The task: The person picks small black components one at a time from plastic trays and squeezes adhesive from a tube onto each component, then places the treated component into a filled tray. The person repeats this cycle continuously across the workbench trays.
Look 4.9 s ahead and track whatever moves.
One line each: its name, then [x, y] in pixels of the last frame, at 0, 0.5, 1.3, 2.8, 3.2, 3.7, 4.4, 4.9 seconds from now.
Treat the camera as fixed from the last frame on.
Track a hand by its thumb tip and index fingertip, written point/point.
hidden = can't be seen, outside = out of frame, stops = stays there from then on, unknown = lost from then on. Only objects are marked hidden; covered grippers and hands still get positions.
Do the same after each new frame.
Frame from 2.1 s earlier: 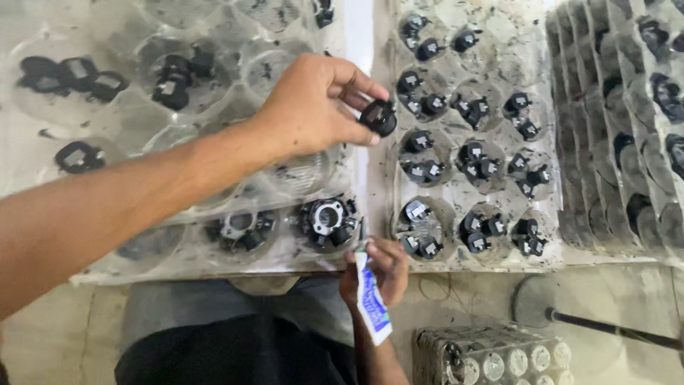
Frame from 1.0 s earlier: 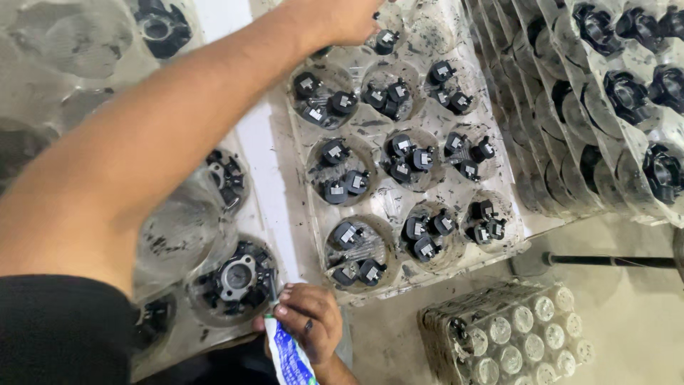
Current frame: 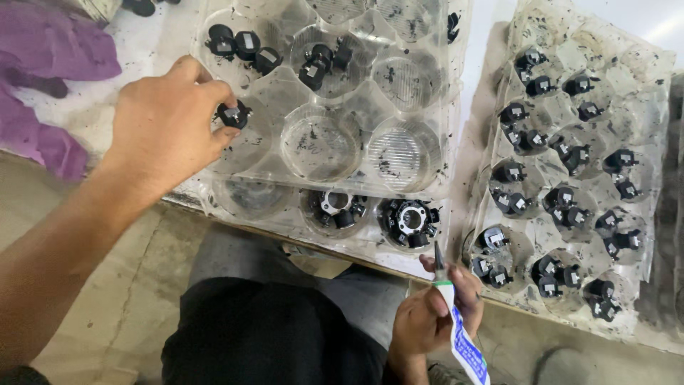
white and blue adhesive tube: [460, 332] [450, 326] [434, 342] [406, 347] [430, 342] [436, 371] [433, 364] [424, 361]
small black component: [233, 113] [272, 149] [361, 232] [352, 234] [356, 241] [365, 263] [367, 278] [371, 275]
left hand: [233, 136]/[229, 107] [277, 169]/[269, 147] [349, 251]/[368, 212] [351, 258]/[364, 217] [356, 263]/[368, 224] [354, 268]/[372, 248] [356, 282]/[378, 268] [360, 276]/[386, 269]
right hand: [446, 285]/[456, 273] [403, 293]/[432, 261] [392, 287]/[407, 278] [356, 293]/[387, 286] [389, 296]/[410, 282] [401, 326]/[431, 346] [392, 299]/[432, 330] [405, 315]/[430, 342]

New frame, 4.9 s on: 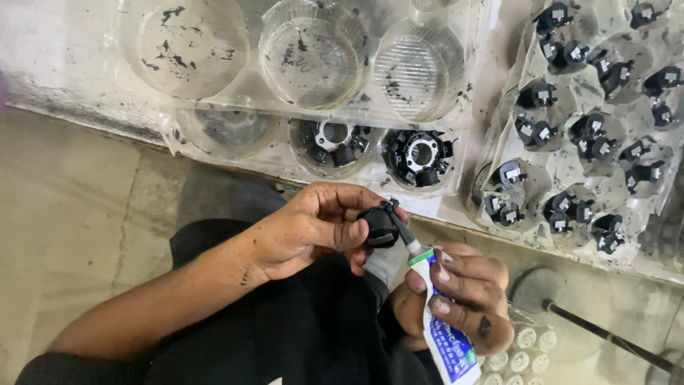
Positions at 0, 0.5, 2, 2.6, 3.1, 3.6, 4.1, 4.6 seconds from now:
white and blue adhesive tube: [441, 321] [470, 314] [446, 228] [448, 231] [461, 241] [476, 270] [451, 278] [467, 255]
small black component: [379, 226] [384, 212] outside outside outside stops
left hand: [367, 227]/[395, 216] [380, 230]/[395, 193] [643, 11]/outside [639, 22]/outside outside [222, 12]/outside outside outside
right hand: [420, 271]/[448, 299] [445, 259]/[498, 288] [432, 216]/[452, 221] [434, 213]/[456, 222] [462, 219]/[465, 238] [475, 229]/[490, 262] [434, 230]/[462, 268] [453, 225]/[473, 238]

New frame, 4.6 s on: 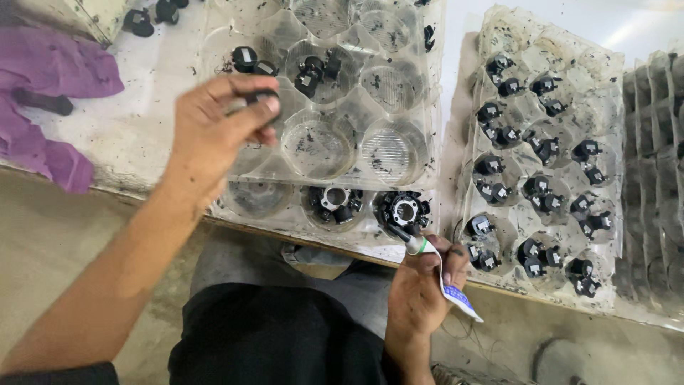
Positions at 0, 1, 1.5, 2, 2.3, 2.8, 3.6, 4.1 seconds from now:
white and blue adhesive tube: [445, 280] [450, 340] [431, 337] [436, 338] [444, 326] [468, 321] [428, 345] [421, 341]
small black component: [262, 104] [380, 251] [382, 261] [380, 261] [377, 246] [370, 222] [380, 249] [378, 247]
left hand: [269, 106]/[272, 89] [370, 263]/[385, 237] [367, 264]/[394, 256] [370, 255]/[394, 257] [369, 247]/[387, 238] [374, 245]/[381, 201] [378, 270]/[389, 228] [378, 268]/[387, 229]
right hand: [430, 256]/[448, 267] [414, 283]/[464, 319] [403, 307]/[433, 330] [410, 304]/[438, 332] [411, 277]/[448, 317] [445, 289]/[472, 309] [397, 311]/[431, 338] [399, 304]/[429, 335]

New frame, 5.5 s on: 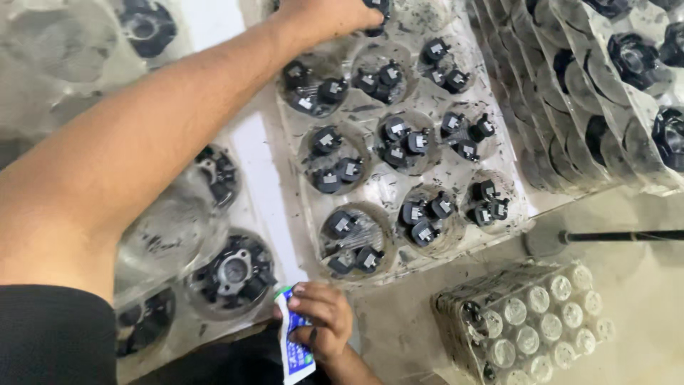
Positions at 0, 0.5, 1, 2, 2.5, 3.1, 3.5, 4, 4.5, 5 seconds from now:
white and blue adhesive tube: [294, 337] [282, 298] [295, 313] outside outside outside outside outside outside outside
small black component: [377, 6] outside outside stops
right hand: [277, 327]/[300, 330] [281, 305]/[299, 311] [294, 323]/[303, 320] outside outside outside/[212, 380] outside outside outside outside

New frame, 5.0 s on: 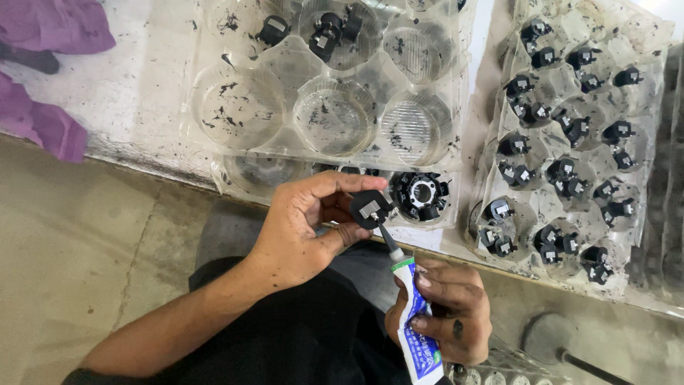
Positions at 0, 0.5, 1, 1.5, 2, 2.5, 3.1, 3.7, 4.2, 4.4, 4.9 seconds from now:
white and blue adhesive tube: [416, 321] [430, 319] [474, 287] [448, 310] [442, 328] [441, 328] [471, 332] [457, 271] [442, 253] [446, 257] [452, 263]
small black component: [370, 210] [371, 213] [378, 230] [377, 238] [380, 251] [380, 249] [380, 245] [551, 94] [621, 102] [641, 105] [644, 107]
left hand: [362, 232]/[379, 185] [376, 237]/[383, 193] [368, 238]/[383, 211] [368, 244]/[388, 225] [367, 255]/[391, 239] [368, 251]/[392, 241] [374, 250]/[390, 228] [538, 120]/[564, 82] unknown
right hand: [393, 273]/[422, 309] [409, 266]/[447, 296] [473, 271]/[483, 285] [414, 259]/[455, 292] [411, 264]/[442, 312] [426, 282]/[441, 321] [438, 283]/[472, 316] [452, 230]/[467, 236] [428, 233]/[442, 232] [442, 222]/[455, 227] [443, 227]/[457, 231]

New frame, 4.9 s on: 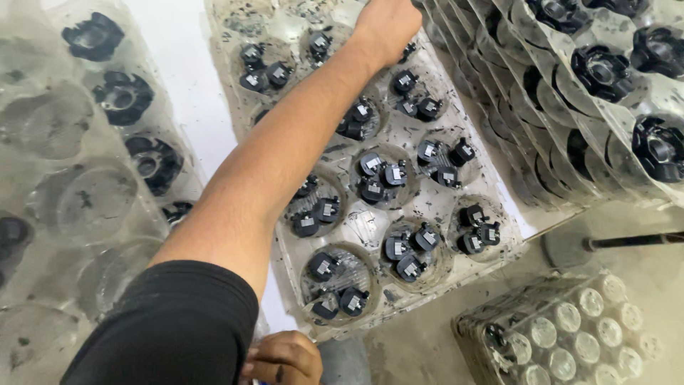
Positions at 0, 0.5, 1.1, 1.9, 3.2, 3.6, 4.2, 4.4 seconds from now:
left hand: [394, 44]/[398, 34] [238, 186]/[241, 155] outside outside outside outside outside outside
right hand: [239, 364]/[254, 359] [235, 369]/[250, 379] outside outside outside outside outside outside

